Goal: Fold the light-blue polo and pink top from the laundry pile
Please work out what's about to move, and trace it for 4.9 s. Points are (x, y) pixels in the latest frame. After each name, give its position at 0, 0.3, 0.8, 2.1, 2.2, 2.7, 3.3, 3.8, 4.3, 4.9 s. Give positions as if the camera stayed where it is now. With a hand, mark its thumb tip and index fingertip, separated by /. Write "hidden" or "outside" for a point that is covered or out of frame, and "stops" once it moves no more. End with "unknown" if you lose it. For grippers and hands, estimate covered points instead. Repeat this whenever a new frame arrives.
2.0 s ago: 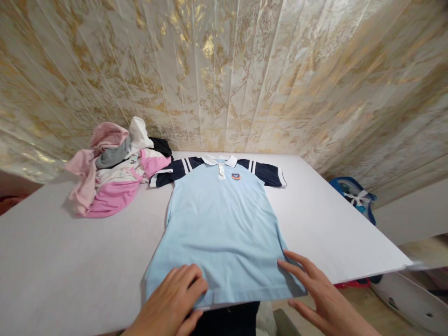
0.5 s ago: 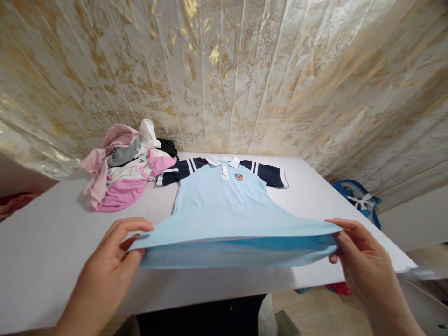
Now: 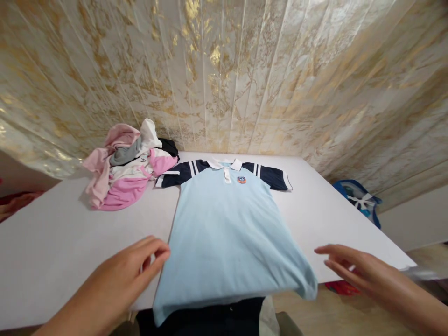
light-blue polo shirt with navy sleeves: (227, 229) (227, 229) (228, 216) (216, 200) (217, 198) (221, 195) (222, 195) (221, 194) (225, 197) (224, 206)
left hand: (175, 244)/(174, 248) (211, 206)/(209, 194) (231, 215)/(227, 198) (209, 172)/(206, 166) (208, 171)/(205, 165) (217, 166)/(212, 159) (220, 164)/(215, 159) (219, 164)/(213, 158) (218, 164)/(213, 158) (197, 200)/(196, 189)
right hand: (315, 251)/(308, 245) (246, 211)/(244, 199) (243, 211)/(242, 197) (213, 170)/(210, 165) (214, 169)/(210, 169) (228, 167)/(233, 162) (234, 158)/(235, 156) (228, 158)/(231, 154) (250, 179)/(257, 172) (255, 179)/(261, 174)

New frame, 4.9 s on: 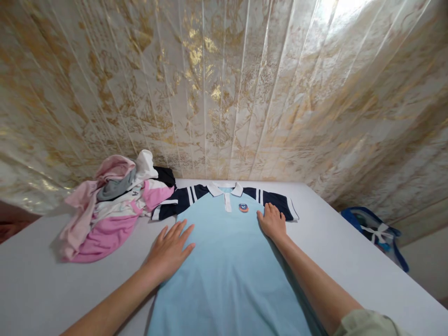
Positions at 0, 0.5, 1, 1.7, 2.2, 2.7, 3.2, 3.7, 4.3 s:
light-blue polo shirt with navy sleeves: (225, 250) (231, 251) (230, 250) (237, 249) (236, 237) (235, 225) (238, 226) (225, 262) (223, 256)
left hand: (194, 242)/(193, 227) (227, 256)/(228, 236) (225, 255)/(228, 237) (219, 245)/(220, 230) (206, 218)/(215, 219) (198, 218)/(200, 213) (194, 220)/(196, 215) (185, 235)/(188, 228) (223, 201)/(224, 191)
right hand: (260, 212)/(267, 205) (284, 225)/(281, 223) (275, 218)/(271, 219) (277, 208)/(275, 209) unknown

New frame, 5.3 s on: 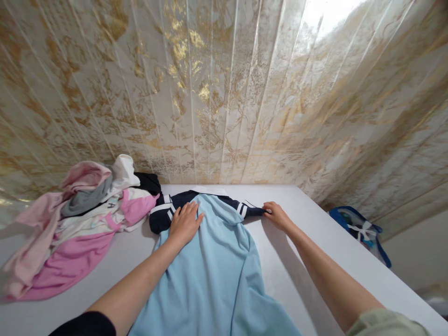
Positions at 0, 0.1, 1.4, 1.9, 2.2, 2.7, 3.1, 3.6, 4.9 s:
light-blue polo shirt with navy sleeves: (210, 261) (211, 261) (208, 251) (211, 251) (210, 255) (208, 254) (209, 255) (207, 247) (213, 264)
left hand: (202, 213)/(198, 204) (201, 213)/(198, 204) (206, 212)/(203, 202) (207, 210)/(203, 200) (192, 218)/(194, 217) unknown
right hand: (266, 211)/(263, 207) (266, 204)/(264, 203) (213, 197)/(215, 190) (225, 219)/(226, 207) stops

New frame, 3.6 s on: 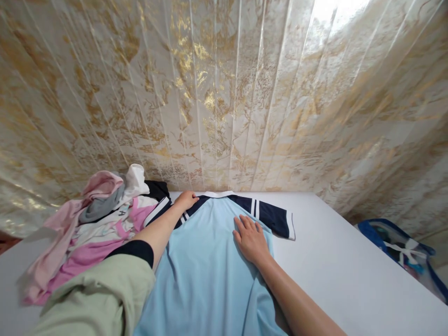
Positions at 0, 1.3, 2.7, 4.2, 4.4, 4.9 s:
light-blue polo shirt with navy sleeves: (214, 261) (217, 286) (222, 312) (225, 273) (224, 271) (221, 267)
left hand: (198, 198)/(195, 200) (173, 305)/(172, 307) (186, 310)/(184, 314) (216, 216)/(215, 207) (216, 214)/(215, 205) (216, 211)/(214, 201)
right hand: (236, 231)/(235, 219) (259, 250)/(253, 244) (308, 273)/(302, 262) (250, 234)/(250, 221) (242, 226)/(242, 215) (252, 250)/(254, 231)

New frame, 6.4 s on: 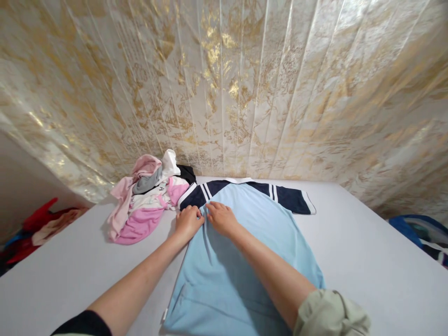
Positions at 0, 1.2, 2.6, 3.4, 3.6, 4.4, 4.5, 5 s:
light-blue polo shirt with navy sleeves: (242, 245) (243, 248) (240, 252) (247, 254) (248, 258) (241, 253) (241, 253) (243, 249)
left hand: (200, 217)/(199, 219) (195, 224)/(197, 222) (210, 205)/(213, 209) (222, 220)/(221, 207) (222, 220)/(222, 207) (238, 220)/(238, 217) (264, 231)/(264, 224) (303, 268)/(301, 246)
right hand: (209, 216)/(207, 206) (203, 222)/(204, 208) (204, 222)/(206, 209) outside outside (309, 238)/(302, 227) (313, 223)/(309, 215) (309, 202)/(307, 200)

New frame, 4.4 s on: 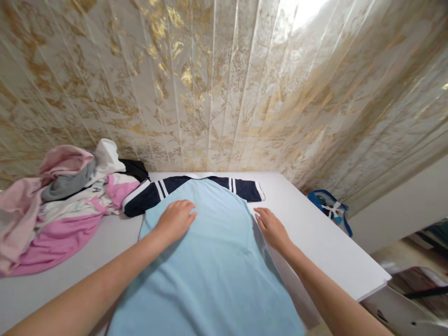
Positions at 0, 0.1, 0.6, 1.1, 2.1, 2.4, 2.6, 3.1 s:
light-blue polo shirt with navy sleeves: (202, 245) (202, 245) (204, 241) (200, 238) (203, 242) (203, 238) (203, 233) (198, 231)
left hand: (196, 213)/(197, 211) (222, 219)/(222, 212) (252, 242)/(252, 225) (234, 214)/(237, 214) (204, 201)/(202, 195) (190, 200)/(188, 191) stops
right hand: (257, 217)/(253, 210) (261, 205)/(258, 199) (258, 189)/(257, 188) (263, 240)/(266, 241) (270, 245)/(264, 244) (225, 206)/(225, 197) (224, 201)/(226, 193) (193, 196)/(195, 187)

